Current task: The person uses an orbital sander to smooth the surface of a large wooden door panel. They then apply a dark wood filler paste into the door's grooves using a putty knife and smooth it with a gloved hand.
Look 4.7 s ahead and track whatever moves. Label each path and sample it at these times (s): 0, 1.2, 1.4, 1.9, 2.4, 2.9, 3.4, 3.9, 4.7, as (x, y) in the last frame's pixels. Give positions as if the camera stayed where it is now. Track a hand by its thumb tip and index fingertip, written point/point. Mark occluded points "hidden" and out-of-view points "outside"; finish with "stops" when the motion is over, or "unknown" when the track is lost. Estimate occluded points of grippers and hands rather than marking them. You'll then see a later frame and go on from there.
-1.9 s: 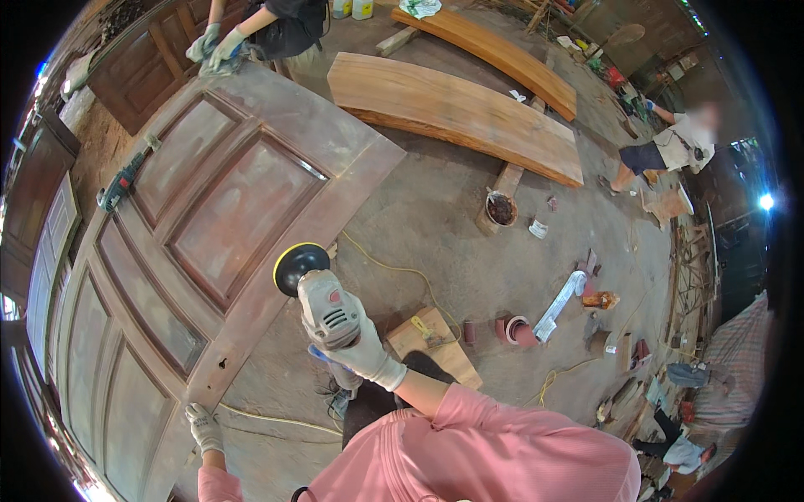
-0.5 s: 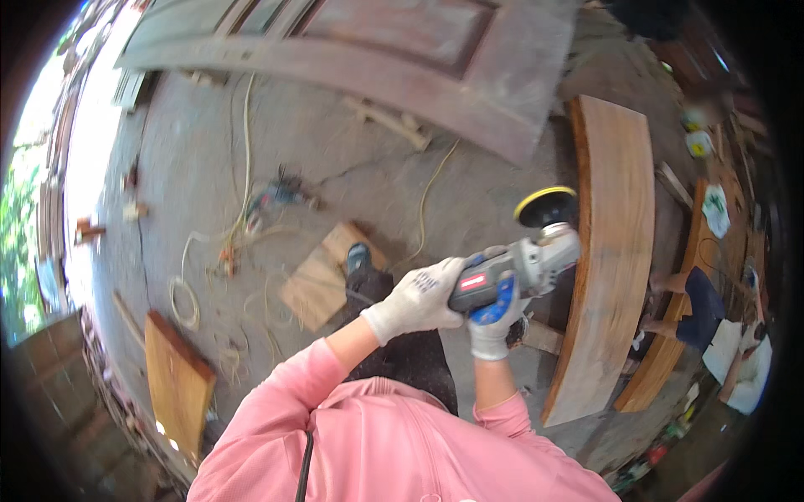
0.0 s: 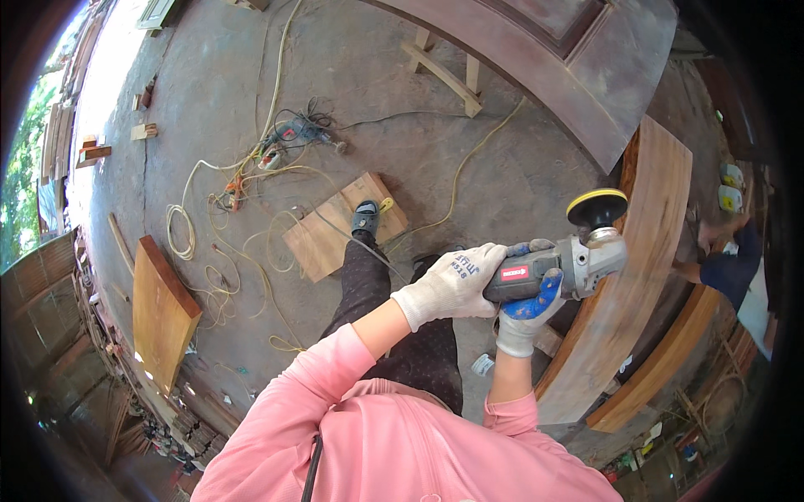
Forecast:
grey disc sander with black and yellow pad: (562, 264) (541, 146) (542, 135) (555, 137) (551, 128) (551, 128) (562, 135) (558, 131) (596, 178)
left hand: (492, 302)/(505, 255) (503, 179)/(521, 152) (509, 168)/(526, 147) (519, 170)/(536, 151) (523, 171)/(541, 146) (523, 172)/(541, 146) (523, 172)/(540, 142) (528, 169)/(544, 144) (554, 199)/(570, 170)
right hand: (551, 271)/(546, 242) (490, 146)/(544, 154) (492, 138)/(546, 148) (505, 137)/(557, 150) (506, 133)/(554, 143) (505, 134)/(555, 143) (513, 137)/(562, 150) (514, 143)/(566, 152) (553, 175)/(597, 191)

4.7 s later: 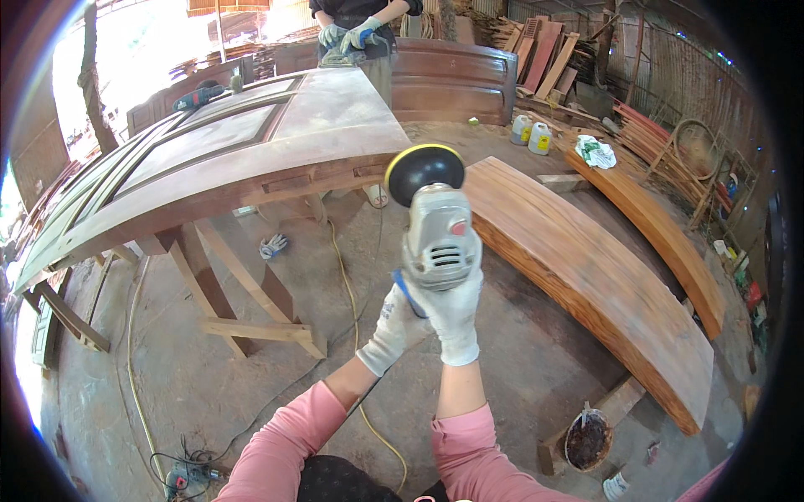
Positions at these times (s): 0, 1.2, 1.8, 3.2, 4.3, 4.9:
grey disc sander with black and yellow pad: (437, 223) (439, 228) (469, 252) (501, 261) (428, 431) (373, 439)
left hand: (443, 309)/(424, 270) (457, 322)/(436, 275) (431, 333)/(416, 282) (469, 346)/(458, 301) (410, 473)/(391, 447) outside/(328, 475)
right hand: (394, 275)/(449, 223) (402, 281)/(455, 228) (413, 276)/(473, 255) (468, 281)/(498, 263) (422, 430)/(436, 423) outside

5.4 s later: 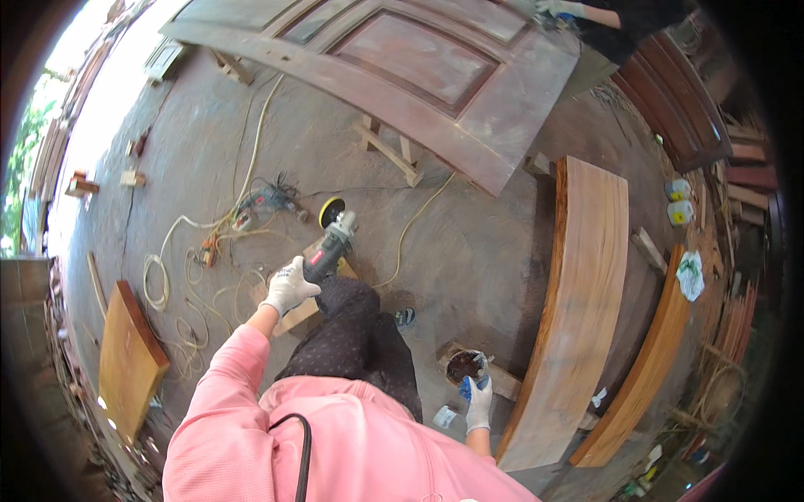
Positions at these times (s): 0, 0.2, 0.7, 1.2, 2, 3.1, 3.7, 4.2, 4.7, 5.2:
grey disc sander with black and yellow pad: (330, 243) (299, 232) (154, 191) (192, 181) (158, 217) (113, 183) (134, 180) (174, 193) (172, 184) (172, 184)
left hand: (317, 289)/(304, 270) (297, 288)/(280, 263) (191, 231)/(186, 226) (192, 179)/(206, 176) (162, 221)/(172, 220) (115, 185)/(122, 187) (140, 179)/(143, 182) (184, 187)/(183, 200) (178, 188)/(173, 193) (165, 117)/(167, 103)
right hand: (469, 376)/(476, 370) (491, 372)/(502, 362) (509, 340)/(509, 344) (466, 182)/(470, 188) (191, 23)/(193, 27) unknown

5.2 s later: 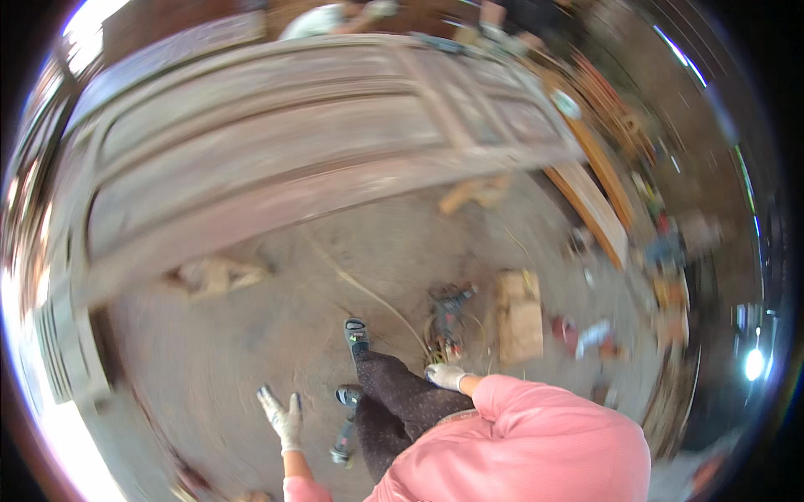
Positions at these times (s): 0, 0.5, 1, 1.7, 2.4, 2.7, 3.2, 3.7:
bucket of dark wood filler: hidden (582, 245) (582, 245) (582, 245) (582, 245) (582, 245) (582, 238) (610, 202)
left hand: (295, 398)/(261, 386) (387, 226)/(389, 178) (391, 186)/(374, 158) (580, 147)/(587, 127) (576, 149)/(571, 142) (574, 151)/(579, 143) (586, 155)/(579, 151) (571, 169)/(575, 156)
right hand: (425, 374)/(426, 374) (449, 455)/(447, 454) (503, 388)/(494, 392) (572, 283)/(570, 288) (577, 256)/(575, 256) (571, 256)/(569, 257) (574, 255)/(572, 256) (602, 226)/(600, 225)

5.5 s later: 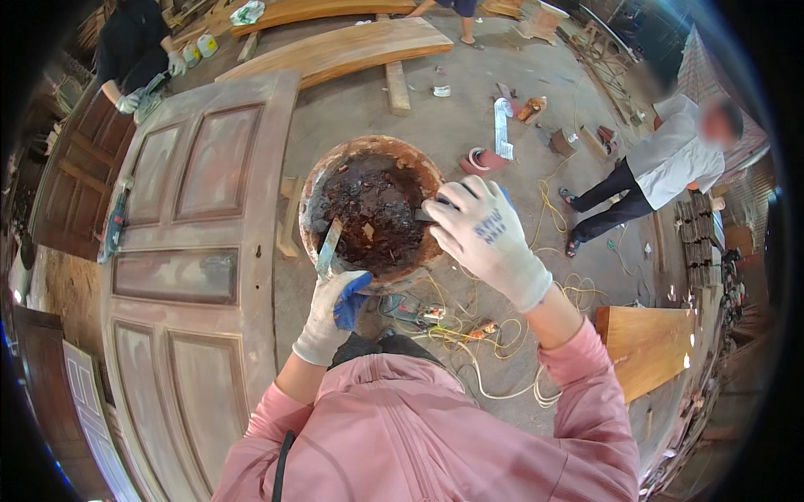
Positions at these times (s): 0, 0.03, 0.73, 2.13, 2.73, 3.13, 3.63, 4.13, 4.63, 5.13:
bucket of dark wood filler: (373, 211) (368, 215) (263, 276) (234, 329) (236, 324) (231, 325) (273, 261) (287, 214) (294, 177) (287, 137)
small putty knife: (427, 213) (420, 216) (297, 283) (279, 316) (278, 320) (278, 318) (293, 277) (312, 197) (359, 171) (360, 151)
left hand: (358, 294)/(362, 277) (357, 299)/(360, 281) (296, 352)/(296, 334) (291, 379)/(279, 364) (286, 380)/(286, 362) (289, 376)/(279, 351) (310, 322)/(305, 303) (311, 290)/(309, 274) (290, 250)/(297, 242) (282, 206)/(286, 199)
right hand: (437, 235)/(436, 211) (433, 236)/(432, 216) (313, 284)/(317, 274) (278, 324)/(288, 323) (278, 329)/(282, 321) (273, 323)/(285, 322) (290, 283)/(301, 282) (329, 199)/(328, 206) (366, 166)/(367, 172) (368, 141)/(371, 150)

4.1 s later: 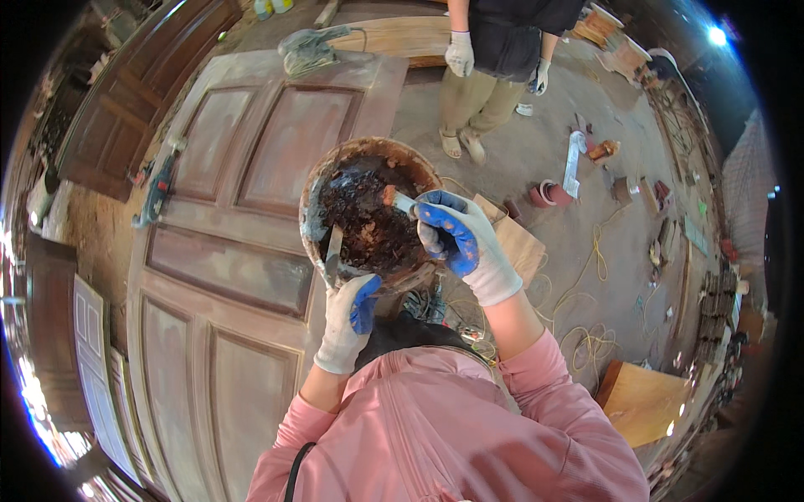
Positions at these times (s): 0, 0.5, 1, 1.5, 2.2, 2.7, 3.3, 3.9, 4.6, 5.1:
bucket of dark wood filler: (372, 215) (375, 183) (371, 143) (311, 177) (277, 151) (288, 166) (299, 156) (308, 166) (323, 209) (321, 205)
small putty knife: (403, 202) (450, 183) (449, 160) (464, 176) (419, 114) (429, 157) (411, 160) (349, 62) (294, 61) (295, 61)
left hand: (369, 298)/(372, 281) (354, 249)/(363, 242) (355, 199)/(361, 192) (305, 212)/(312, 198) (277, 175)/(281, 171) (280, 191)/(286, 192) (292, 184)/(286, 182) (301, 198)/(296, 201) (308, 241)/(314, 240) (301, 235)/(309, 235)
right hand: (423, 210)/(419, 217) (460, 181)/(458, 187) (460, 152)/(459, 161) (471, 180)/(466, 177) (426, 121)/(420, 119) (435, 159)/(429, 157) (415, 161)/(413, 158) (356, 62)/(352, 67) (299, 59)/(294, 60) (306, 58)/(297, 61)

